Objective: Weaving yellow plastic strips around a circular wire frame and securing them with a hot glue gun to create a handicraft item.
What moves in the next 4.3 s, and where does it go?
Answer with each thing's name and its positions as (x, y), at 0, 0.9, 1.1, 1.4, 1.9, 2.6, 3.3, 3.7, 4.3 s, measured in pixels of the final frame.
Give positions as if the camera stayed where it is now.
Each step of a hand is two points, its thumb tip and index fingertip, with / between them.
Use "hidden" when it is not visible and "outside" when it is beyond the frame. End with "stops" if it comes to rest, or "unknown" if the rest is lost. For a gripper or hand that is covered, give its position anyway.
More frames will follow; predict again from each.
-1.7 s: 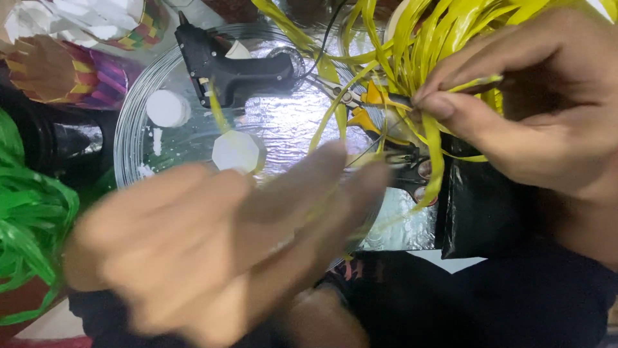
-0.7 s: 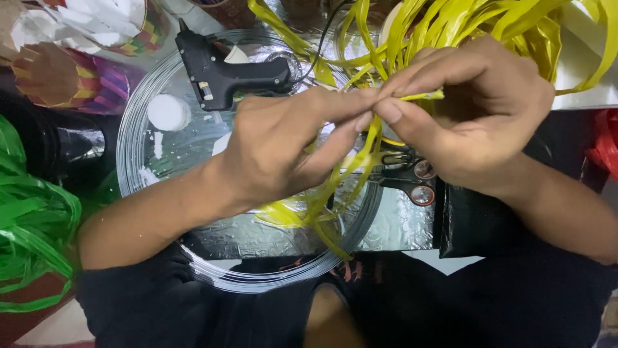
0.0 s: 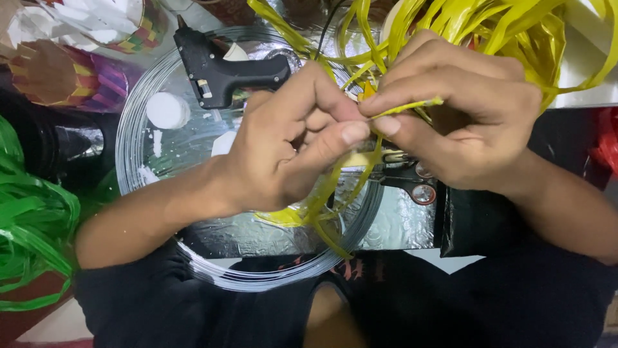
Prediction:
thin wire wrapped with yellow plastic strip: (372, 118) (362, 131) (358, 138) (364, 137) (360, 144) (422, 96) (426, 96) (472, 150) (354, 129)
left hand: (359, 127)/(352, 125) (360, 121)/(357, 129) (357, 117)/(368, 129) (359, 122)/(373, 141) (364, 138)/(361, 141) (399, 164)/(394, 50) (375, 121)/(382, 92) (348, 99)/(360, 63) (342, 112)/(344, 119)
right hand: (373, 119)/(369, 105) (353, 157)/(344, 134) (359, 157)/(362, 146) (361, 161)/(381, 159) (360, 166)/(356, 164) (435, 86)/(433, 80) (439, 81)/(436, 74) (501, 140)/(525, 108) (354, 142)/(352, 136)

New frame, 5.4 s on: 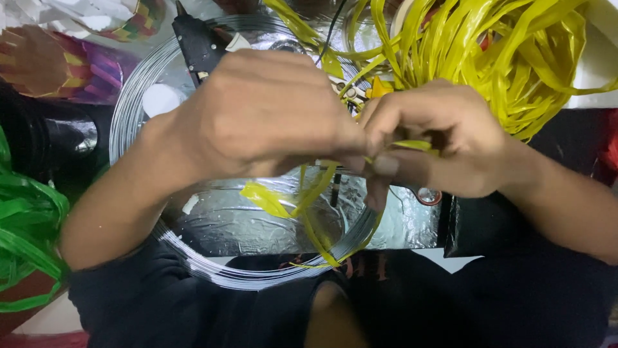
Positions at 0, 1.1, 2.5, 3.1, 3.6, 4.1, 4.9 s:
thin wire wrapped with yellow plastic strip: (369, 158) (372, 127) (356, 142) (353, 151) (353, 144) (348, 157) (349, 161)
left hand: (351, 157)/(367, 149) (367, 131)/(353, 121) (357, 153)/(352, 119) (350, 137)/(335, 147) (344, 155)/(330, 124) (342, 156)/(313, 156) (328, 137)/(327, 158)
right hand: (372, 166)/(374, 165) (367, 140)/(369, 135) (361, 152)/(360, 152) (363, 159)/(349, 160) (359, 154)/(351, 150) (357, 165)/(346, 166) (357, 174)/(351, 167)

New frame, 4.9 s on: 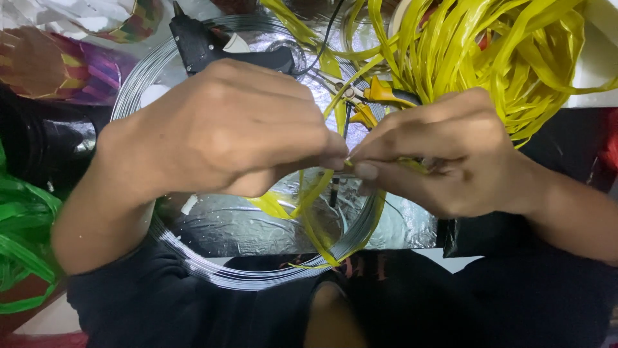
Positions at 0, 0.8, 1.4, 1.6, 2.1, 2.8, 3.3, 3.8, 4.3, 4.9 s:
thin wire wrapped with yellow plastic strip: (348, 162) (360, 149) (354, 151) (360, 140) (365, 128) (400, 111) (368, 84) (375, 89) (378, 88) (393, 103)
left hand: (326, 138)/(326, 160) (353, 160)/(356, 141) (344, 154)/(337, 152) (350, 149)/(358, 128) (358, 136)/(351, 105) (374, 143)/(394, 151) (354, 95)/(356, 79) (358, 97)/(364, 81) (362, 97)/(384, 80) (371, 117)/(385, 107)
right hand: (356, 176)/(350, 169) (364, 162)/(361, 152) (362, 154)/(350, 160) (366, 146)/(357, 152) (378, 130)/(368, 121) (396, 122)/(388, 111) (373, 92)/(360, 91) (376, 115)/(375, 110) (384, 113)/(391, 114) (397, 116)/(405, 119)

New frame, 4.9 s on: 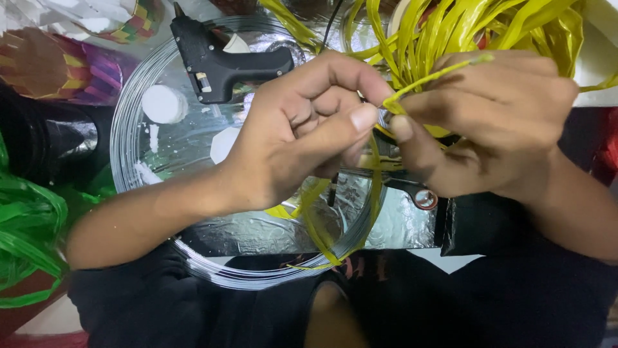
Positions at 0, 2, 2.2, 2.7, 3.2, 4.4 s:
thin wire wrapped with yellow plastic strip: (390, 102) (424, 92) (400, 101) (388, 99) stops
left hand: (368, 114)/(382, 105) (112, 57)/(142, 61) (380, 134)/(376, 74) (368, 102)/(379, 89) (394, 118)/(384, 86) (370, 106)/(380, 97)
right hand: (395, 114)/(403, 117) (438, 74)/(433, 70) (413, 85)/(411, 84) (395, 90)/(400, 82) (395, 96)/(395, 91) (398, 96)/(398, 96)

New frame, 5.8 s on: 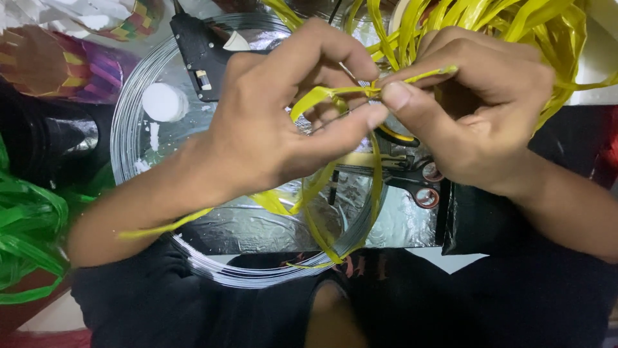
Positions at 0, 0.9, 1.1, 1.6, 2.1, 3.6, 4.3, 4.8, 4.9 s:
black hot glue gun: (208, 60) (208, 60) (208, 60) (208, 60) (208, 60) (447, 140) (382, 134) stops
thin wire wrapped with yellow plastic strip: (373, 91) (363, 100) (353, 105) (322, 123) (239, 87) (284, 81) (303, 96) (308, 93) (308, 93)
left hand: (379, 102)/(365, 85) (354, 111)/(358, 94) (336, 110)/(340, 104) (309, 136)/(304, 125) (235, 91)/(219, 86) (275, 92)/(271, 82) (294, 108)/(288, 101) (300, 106)/(296, 94) (301, 107)/(296, 94)
right hand: (386, 83)/(393, 92) (376, 93)/(374, 93) (365, 101)/(364, 98) (334, 130)/(329, 110) (263, 106)/(249, 64) (434, 171)/(406, 123) (379, 119)/(379, 117) (379, 130)/(378, 118) (379, 128)/(380, 121)

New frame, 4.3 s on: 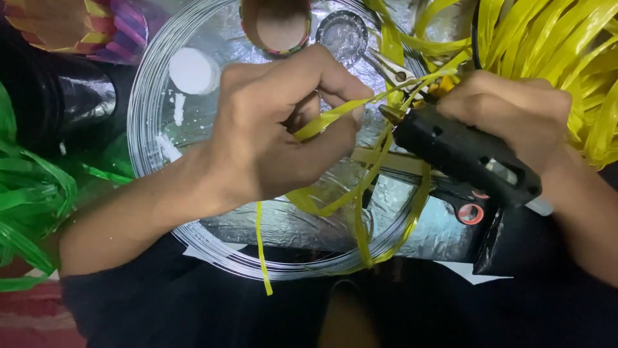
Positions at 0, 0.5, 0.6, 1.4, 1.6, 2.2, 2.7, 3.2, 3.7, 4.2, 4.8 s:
black hot glue gun: (464, 155) (471, 153) (468, 152) (471, 147) (472, 148) (472, 146) (473, 144) (478, 144) (476, 144) (469, 145) (264, 23)
thin wire wrapped with yellow plastic strip: (379, 97) (385, 93) (384, 93) (385, 96) (385, 97) (385, 95) (383, 94) (383, 94) (384, 94) (309, 17) (312, 64)
left hand: (362, 108)/(359, 101) (368, 107)/(371, 93) (369, 108)/(371, 93) (369, 110)/(369, 101) (372, 110)/(369, 101) (370, 110)/(368, 97) (370, 106)/(368, 93) (369, 107)/(366, 94) (370, 109)/(367, 92) (305, 38)/(294, 28) (306, 70)/(289, 57)
right hand: (444, 126)/(440, 122) (441, 138)/(441, 124) (442, 137)/(443, 128) (443, 151)/(448, 130) (439, 142)/(451, 128) (453, 165)/(449, 124) (443, 128)/(447, 129) (455, 134)/(449, 138) (453, 133)/(450, 123) (448, 128)/(455, 106) (305, 45)/(302, 32)

